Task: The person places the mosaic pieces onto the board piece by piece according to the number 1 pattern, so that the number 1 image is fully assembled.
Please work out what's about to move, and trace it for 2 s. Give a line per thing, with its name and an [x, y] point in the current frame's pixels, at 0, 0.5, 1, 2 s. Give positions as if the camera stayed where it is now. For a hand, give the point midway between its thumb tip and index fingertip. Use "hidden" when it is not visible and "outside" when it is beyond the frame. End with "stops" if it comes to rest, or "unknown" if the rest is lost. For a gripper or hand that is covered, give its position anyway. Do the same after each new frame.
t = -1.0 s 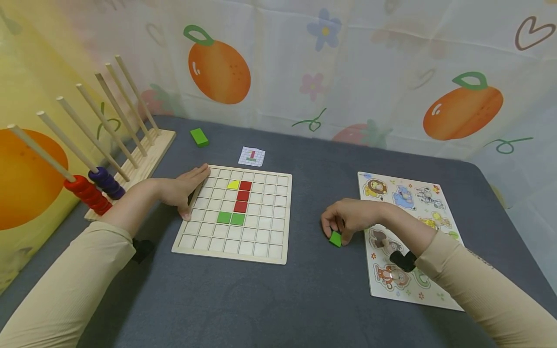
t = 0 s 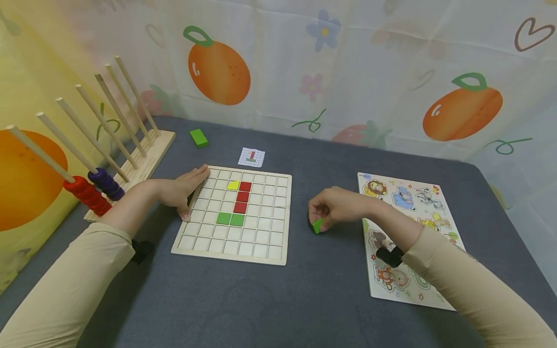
small green square mosaic tile: [317, 226] [298, 224] [274, 218] hidden
right hand: [312, 228] [293, 224] [268, 218] unknown

